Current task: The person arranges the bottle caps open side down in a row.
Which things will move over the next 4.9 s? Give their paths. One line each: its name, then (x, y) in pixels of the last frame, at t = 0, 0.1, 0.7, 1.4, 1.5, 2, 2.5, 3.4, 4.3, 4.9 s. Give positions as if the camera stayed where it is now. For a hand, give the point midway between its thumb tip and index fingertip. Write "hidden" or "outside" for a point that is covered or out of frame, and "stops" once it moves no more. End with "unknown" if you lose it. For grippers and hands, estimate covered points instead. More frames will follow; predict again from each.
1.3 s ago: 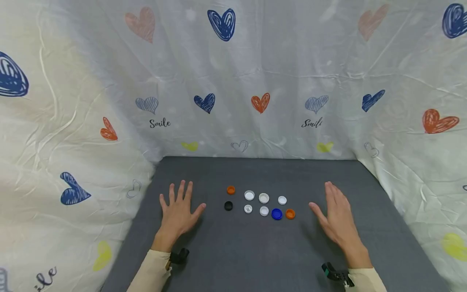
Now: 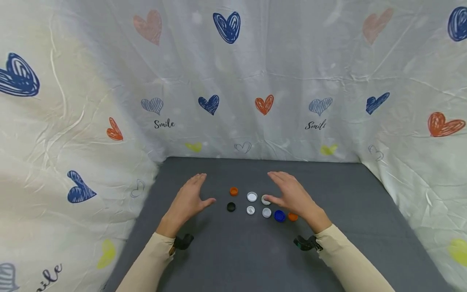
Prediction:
black bottle cap: (231, 207) (231, 207) (231, 207) (231, 207) (231, 207) (231, 207) (231, 207) (234, 207) (245, 219) (247, 221)
left hand: (209, 188) (211, 189) (218, 195) (225, 201) (226, 202) (226, 204) (228, 206) (232, 207) (242, 220) (242, 222)
right hand: (265, 187) (260, 188) (247, 197) (236, 202) (235, 202) (231, 206) (231, 208) (233, 207) (244, 220) (246, 221)

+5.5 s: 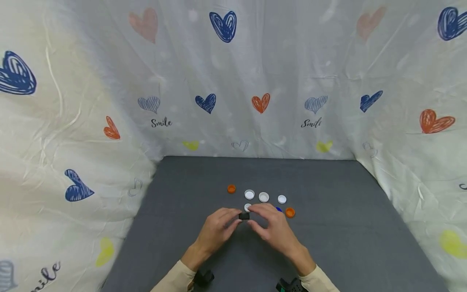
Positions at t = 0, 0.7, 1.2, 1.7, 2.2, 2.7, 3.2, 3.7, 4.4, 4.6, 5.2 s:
black bottle cap: (244, 216) (244, 221) (241, 222) (226, 227) (218, 231) (217, 234) (217, 234) (217, 234) (217, 234) (217, 234) hidden
left hand: (240, 218) (241, 220) (237, 223) (224, 228) (216, 232) (213, 236) (212, 234) (218, 216) (239, 203) (242, 203) (244, 207)
right hand: (246, 216) (244, 221) (241, 223) (225, 229) (217, 232) (216, 236) (217, 235) (229, 218) (249, 203) stops

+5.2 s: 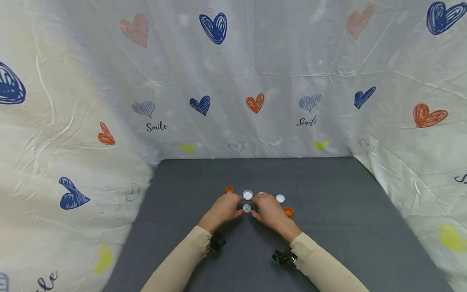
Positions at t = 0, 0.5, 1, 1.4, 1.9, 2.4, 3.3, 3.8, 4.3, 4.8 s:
right hand: (249, 207) (248, 209) (248, 211) (248, 211) (247, 207) (249, 208) (251, 215) stops

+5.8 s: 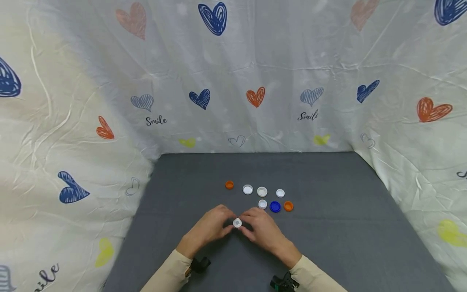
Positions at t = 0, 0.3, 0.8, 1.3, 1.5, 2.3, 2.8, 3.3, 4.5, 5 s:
small white bottle cap with printed mark: (237, 222) (233, 226) (232, 230) stops
left hand: (235, 224) (231, 227) (229, 231) (230, 230) (231, 224) (253, 201) (259, 201) (258, 206) (257, 203) (253, 209)
right hand: (236, 225) (233, 228) (231, 231) (232, 232) (236, 228) (266, 201) (266, 202) (265, 205) (261, 204) (256, 209)

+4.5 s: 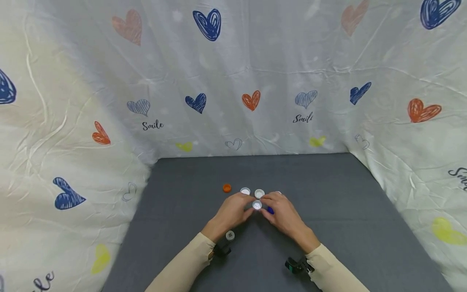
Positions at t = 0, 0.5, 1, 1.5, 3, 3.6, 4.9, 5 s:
plain white bottle cap: (257, 204) (253, 210) (250, 213) (250, 211) (252, 212) (249, 221) (247, 242) (247, 242)
left hand: (254, 205) (250, 211) (247, 215) (246, 214) (245, 214) (246, 224) (244, 233) (245, 226)
right hand: (258, 206) (253, 211) (250, 215) (250, 213) (252, 214) (249, 224) (252, 232) (257, 225)

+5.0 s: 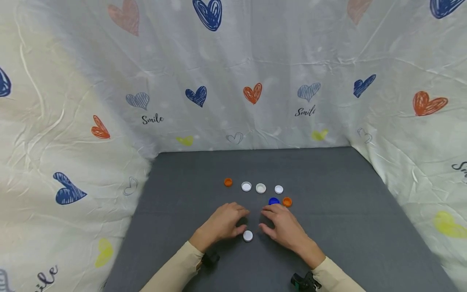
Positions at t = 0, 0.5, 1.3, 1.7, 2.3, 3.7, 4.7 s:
blue bottle cap: (274, 201) (274, 201) (274, 201) (274, 201) (275, 204) (265, 198) (255, 202)
left hand: (247, 220) (258, 201) (267, 201) (267, 205) (267, 206) (261, 200) (249, 203)
right hand: (259, 219) (271, 203) (276, 201) (276, 202) (276, 205) (266, 201) (257, 203)

